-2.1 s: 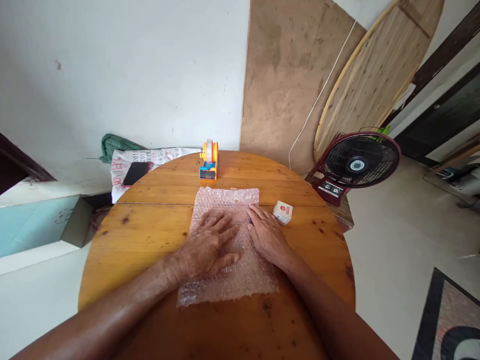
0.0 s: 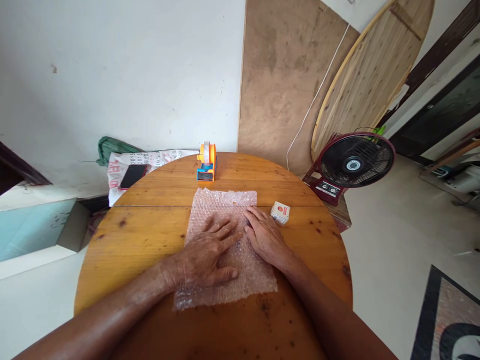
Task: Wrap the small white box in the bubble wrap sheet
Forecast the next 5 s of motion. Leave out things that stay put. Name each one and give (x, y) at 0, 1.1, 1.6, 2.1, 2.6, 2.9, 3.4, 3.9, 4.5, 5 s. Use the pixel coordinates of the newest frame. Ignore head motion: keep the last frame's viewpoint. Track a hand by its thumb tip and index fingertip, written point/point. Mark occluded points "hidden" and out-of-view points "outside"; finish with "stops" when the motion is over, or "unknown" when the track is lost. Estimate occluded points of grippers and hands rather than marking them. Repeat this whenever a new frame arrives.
small white box with red logo: (280, 212) (280, 212) (277, 213) (273, 211) (234, 250) (245, 228) (239, 230) (231, 232) (229, 236) (228, 236)
pinkish bubble wrap sheet: (226, 248) (223, 248) (220, 254) (215, 253) (218, 254) (219, 254) (218, 245) stops
left hand: (236, 275)/(245, 231) (238, 275)/(251, 237) (241, 294)/(257, 248) (238, 294)/(255, 247) unknown
right hand: (248, 226)/(244, 211) (255, 228)/(249, 228) (271, 214)/(268, 200) (273, 214)/(275, 198) (231, 260)/(224, 233) (246, 227)/(242, 214) (237, 241)/(235, 216) (235, 243)/(232, 219) (233, 247)/(229, 224) (234, 248)/(229, 223)

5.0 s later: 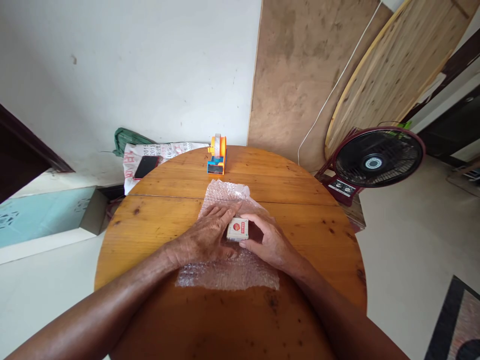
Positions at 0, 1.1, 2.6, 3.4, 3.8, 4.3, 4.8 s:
left hand: (234, 252)/(242, 203) (235, 241)/(240, 224) (236, 244)/(240, 228) stops
right hand: (243, 242)/(239, 217) (262, 222)/(258, 208) (266, 220)/(263, 209) stops

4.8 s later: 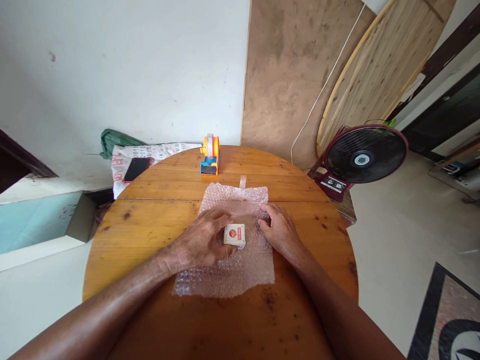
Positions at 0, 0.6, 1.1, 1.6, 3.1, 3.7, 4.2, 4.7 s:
pinkish bubble wrap sheet: (229, 243) (229, 243) (229, 242) (231, 243) (241, 224) (239, 225) (237, 227) (236, 230)
left hand: (230, 247)/(236, 229) (229, 247)/(237, 228) (229, 248)/(236, 228) (222, 245)/(240, 218) (239, 234)/(232, 238) (236, 234)/(231, 241) stops
right hand: (262, 219)/(259, 209) (262, 219)/(259, 209) (262, 220)/(259, 209) (262, 219)/(259, 210) (264, 219)/(260, 220) (257, 228)/(248, 230) (253, 232)/(241, 228) (252, 232)/(244, 236)

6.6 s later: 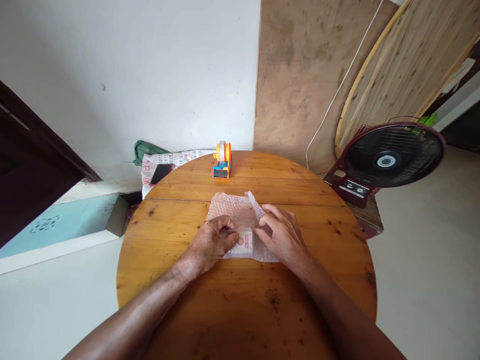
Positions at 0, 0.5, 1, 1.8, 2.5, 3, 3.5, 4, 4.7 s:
pinkish bubble wrap sheet: (240, 228) (235, 225) (233, 227) (229, 229) (228, 229) (230, 227) (240, 224) (245, 227) (250, 224)
left hand: (240, 235)/(235, 237) (240, 234)/(236, 230) (232, 232)/(229, 225) (219, 234)/(209, 238) (223, 237)/(210, 243) (222, 236)/(207, 214) (232, 231)/(227, 231) (240, 240)/(240, 233) (245, 241)/(244, 242)
right hand: (257, 228)/(260, 228) (243, 246)/(243, 246) (239, 248)/(245, 249) (239, 248)/(245, 250) (240, 248)/(245, 250) (241, 249)/(243, 250) (248, 248)/(238, 247) (256, 242)/(249, 240) (264, 234)/(255, 232)

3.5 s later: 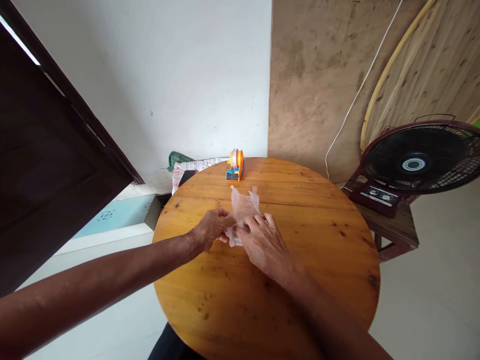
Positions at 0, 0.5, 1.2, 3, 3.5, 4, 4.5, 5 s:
left hand: (236, 221)/(232, 222) (240, 227)/(242, 223) (246, 230)/(246, 232) (242, 237)/(252, 228) (248, 231)/(249, 222) (246, 234)/(248, 222) (245, 232)/(250, 213) (245, 232)/(251, 211)
right hand: (248, 236)/(240, 235) (255, 232)/(249, 229) (264, 227)/(257, 226) (250, 226)/(250, 216) (254, 234)/(251, 211) (258, 213)/(255, 213) (259, 197)/(255, 191) (258, 197)/(257, 196)

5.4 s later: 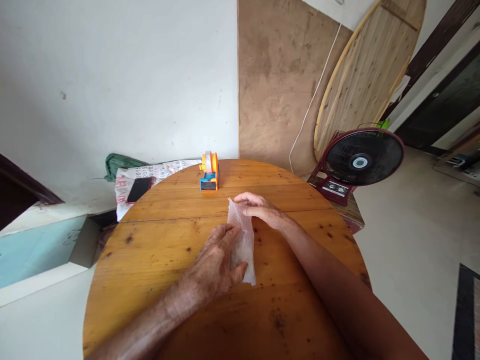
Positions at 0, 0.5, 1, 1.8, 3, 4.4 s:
left hand: (241, 263)/(246, 233) (241, 263)/(246, 228) (239, 263)/(244, 224) (240, 261)/(242, 221) (240, 262)/(248, 250) (238, 262)/(235, 248)
right hand: (245, 212)/(235, 202) (253, 208)/(254, 206) (243, 208)/(245, 207) (242, 214)/(247, 208) (241, 213)/(248, 214) (235, 223)/(241, 221)

